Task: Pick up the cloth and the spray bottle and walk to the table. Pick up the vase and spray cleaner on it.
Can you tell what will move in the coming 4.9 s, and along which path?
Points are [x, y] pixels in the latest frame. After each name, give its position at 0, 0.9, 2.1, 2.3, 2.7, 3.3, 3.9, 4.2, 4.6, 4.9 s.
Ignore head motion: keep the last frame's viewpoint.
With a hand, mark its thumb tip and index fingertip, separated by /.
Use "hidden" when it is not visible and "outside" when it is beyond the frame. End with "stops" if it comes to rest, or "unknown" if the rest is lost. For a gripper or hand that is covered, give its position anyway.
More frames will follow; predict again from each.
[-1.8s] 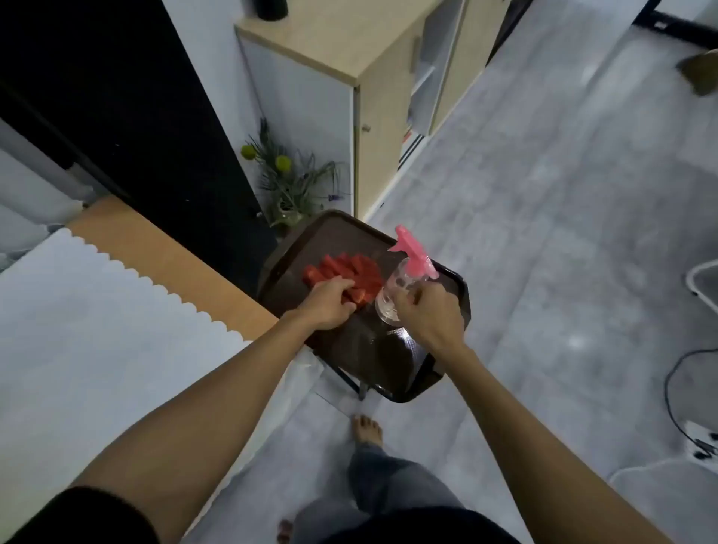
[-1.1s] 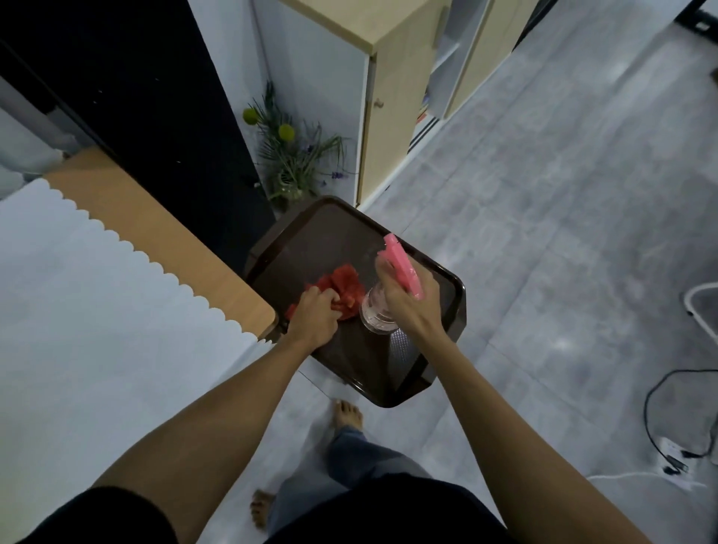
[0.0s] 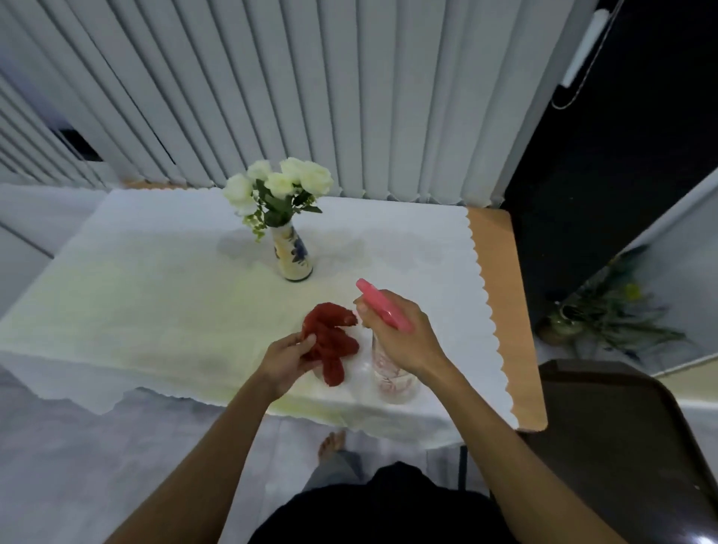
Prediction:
red cloth: [330, 339] [299, 342] stops
clear spray bottle with pink trigger: [392, 350] [326, 315] [315, 314] [305, 311] [300, 316] [302, 327] [315, 326] [319, 327] [329, 319] [328, 293]
blue and white vase with white roses: [288, 245] [288, 245] [271, 229] [259, 219] [255, 214] [261, 213] [260, 214] [259, 212] [262, 201] [253, 197]
left hand: [312, 342]/[319, 343] [276, 255]/[272, 250] [271, 188]/[260, 179] [255, 164]/[244, 159] [243, 152]/[229, 152] [251, 150]/[230, 150] [256, 157]/[227, 152] [254, 157]/[229, 149] [238, 146]/[234, 140] [228, 138]/[245, 139]
right hand: [360, 301]/[354, 296] [310, 272]/[302, 253] [302, 251]/[286, 246] [279, 227]/[271, 214] [265, 237]/[267, 238] [274, 252]/[273, 259] [276, 248]/[282, 246] [276, 248]/[289, 255] [292, 243]/[290, 238] [290, 206]/[290, 188]

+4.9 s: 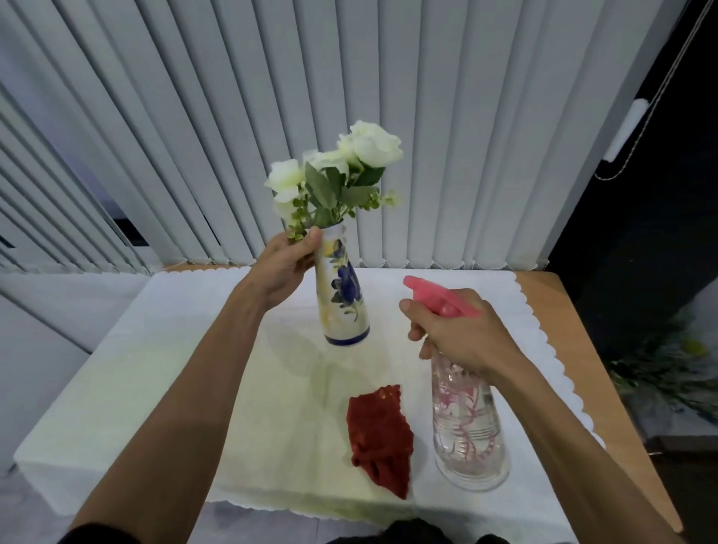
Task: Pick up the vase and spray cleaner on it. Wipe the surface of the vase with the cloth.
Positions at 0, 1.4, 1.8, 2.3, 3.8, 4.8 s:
red cloth: [380, 437] [380, 437] [380, 437] [380, 437] [370, 325] [392, 321]
clear spray bottle with pink trigger: [462, 395] [457, 363] [459, 365] [464, 355] stops
blue and white vase with white roses: [339, 285] [343, 308] [353, 319] [348, 318] [335, 304] [351, 301]
left hand: [328, 233]/[332, 231] [355, 267]/[333, 251] [360, 279]/[333, 264] [356, 282]/[326, 273] [332, 253]/[299, 255] [337, 257]/[332, 238]
right hand: [404, 299]/[399, 280] [454, 315]/[454, 317] [453, 344]/[468, 335] [428, 419]/[441, 422] [377, 310]/[364, 304] [393, 302]/[377, 316]

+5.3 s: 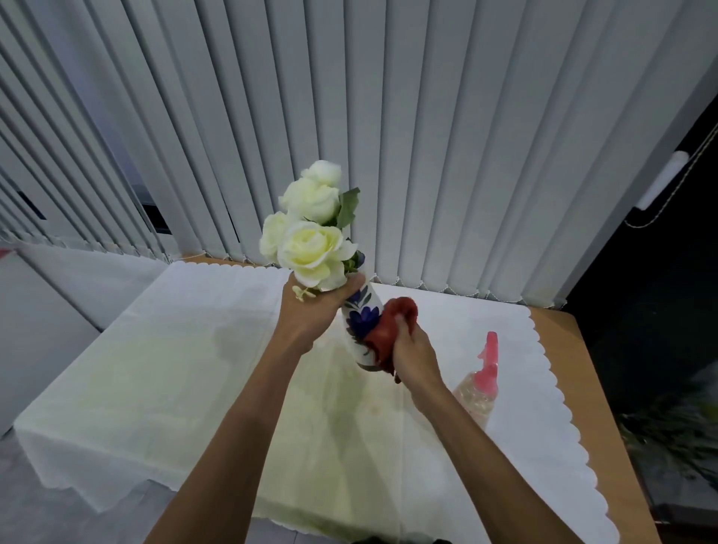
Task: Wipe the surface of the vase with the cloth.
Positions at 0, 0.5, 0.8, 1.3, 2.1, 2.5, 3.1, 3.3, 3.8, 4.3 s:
red cloth: [389, 331] [367, 301] [392, 356] [377, 359] [375, 363] [375, 358] [363, 343] [364, 352] [363, 320] [370, 333]
blue and white vase with white roses: [361, 314] [362, 322] [360, 313] [354, 313] [350, 324] [349, 309] [343, 288] [342, 302] [346, 317] [350, 317]
left hand: [365, 278]/[355, 258] [363, 296]/[347, 271] [355, 286]/[341, 254] [351, 265]/[335, 260] [354, 283]/[347, 265] [353, 265]/[342, 244] [338, 237]/[333, 230] [336, 246]/[322, 240] [330, 272]/[328, 265] [356, 264]/[351, 251]
right hand: [395, 311]/[380, 311] [376, 289]/[362, 274] [396, 333]/[382, 336] [392, 331]/[382, 326] [384, 332]/[368, 335] [387, 332]/[368, 334] [381, 324]/[366, 327] [382, 331]/[374, 330] [368, 291]/[355, 287] [380, 300]/[363, 297]

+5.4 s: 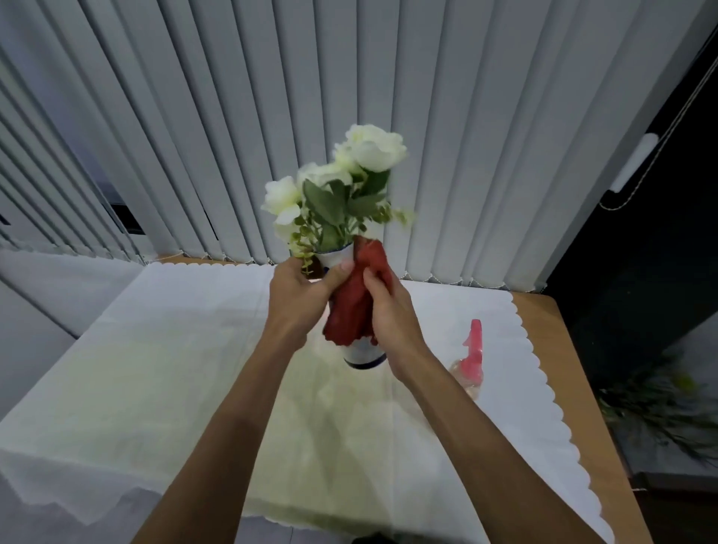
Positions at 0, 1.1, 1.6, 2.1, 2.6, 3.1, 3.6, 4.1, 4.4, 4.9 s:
red cloth: [353, 296] [349, 308] [346, 277] [361, 334] [343, 318] [352, 315] [370, 333] [350, 315] [343, 270] [347, 265]
blue and white vase with white roses: [350, 303] [341, 312] [342, 307] [326, 298] [325, 309] [337, 319] [335, 312] [333, 293] [341, 303] [326, 296]
left hand: [354, 261]/[340, 257] [347, 262]/[335, 266] [335, 257]/[329, 257] [314, 248]/[319, 252] [331, 270]/[316, 274] [334, 284]/[322, 292] [330, 278]/[327, 275] [346, 279]/[332, 262] [331, 297]/[341, 275] [331, 288]/[332, 250]
right hand: [366, 268]/[354, 256] [360, 278]/[346, 275] [345, 242]/[332, 243] [357, 319]/[344, 317] [350, 284]/[335, 285] [354, 280]/[342, 286] [366, 308]/[351, 318] [360, 277]/[347, 270] [350, 230]/[339, 221] [338, 234]/[337, 224]

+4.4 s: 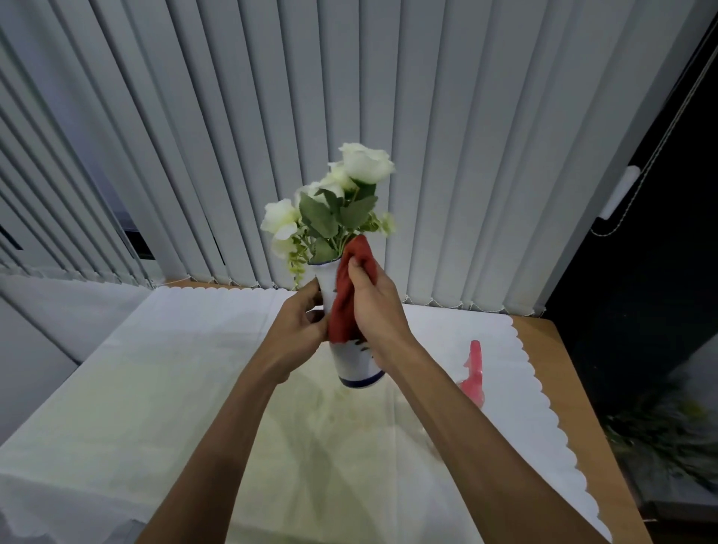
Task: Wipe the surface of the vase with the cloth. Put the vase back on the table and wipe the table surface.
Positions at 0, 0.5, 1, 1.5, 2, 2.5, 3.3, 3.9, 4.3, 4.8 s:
red cloth: [348, 292] [351, 287] [346, 287] [351, 294] [359, 353] [342, 310] [376, 384] [390, 393] [393, 397] [368, 383]
blue and white vase with white roses: [346, 323] [332, 316] [343, 321] [347, 314] [332, 315] [341, 341] [340, 322] [362, 314] stops
left hand: [336, 317]/[345, 296] [336, 309]/[337, 273] [337, 314]/[343, 278] [336, 309]/[345, 280] [341, 290]/[326, 299] [329, 323]/[332, 323] [341, 303]/[326, 306] [364, 302]/[353, 297] [365, 312]/[356, 305] [330, 391]/[322, 369]
right hand: [354, 254]/[344, 246] [343, 258]/[342, 249] [348, 251]/[342, 253] [359, 266]/[345, 270] [367, 329]/[358, 328] [341, 279]/[328, 276] [383, 360]/[379, 372] [396, 371]/[392, 373] [398, 376]/[394, 377] [344, 396]/[360, 386]

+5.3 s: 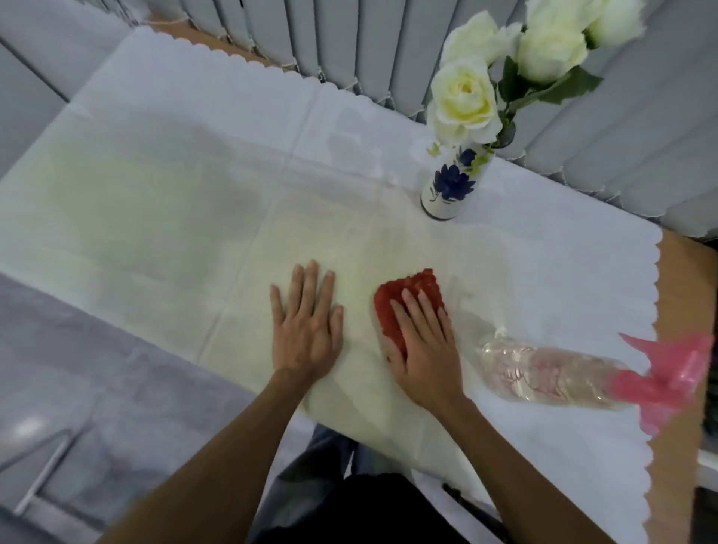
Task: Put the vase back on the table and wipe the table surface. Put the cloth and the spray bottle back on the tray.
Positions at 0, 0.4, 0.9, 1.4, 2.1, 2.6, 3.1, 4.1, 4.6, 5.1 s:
red cloth: [405, 305] [364, 289] [327, 233] [287, 274] [368, 384] [420, 352] [429, 375] outside outside outside
clear spray bottle with pink trigger: [589, 378] [589, 378] [589, 378] [589, 378] [589, 378] [589, 378] [589, 378] outside outside outside
left hand: [336, 309]/[326, 273] [328, 306]/[317, 270] [327, 305]/[319, 274] [285, 337]/[259, 304] [281, 343]/[265, 308] [352, 356]/[359, 309] [409, 389]/[435, 380] outside outside outside
right hand: [389, 338]/[395, 304] [356, 322]/[352, 291] [323, 257]/[319, 231] [267, 309]/[277, 278] [345, 422]/[344, 386] [395, 367]/[414, 328] [573, 441]/[595, 417] outside outside outside

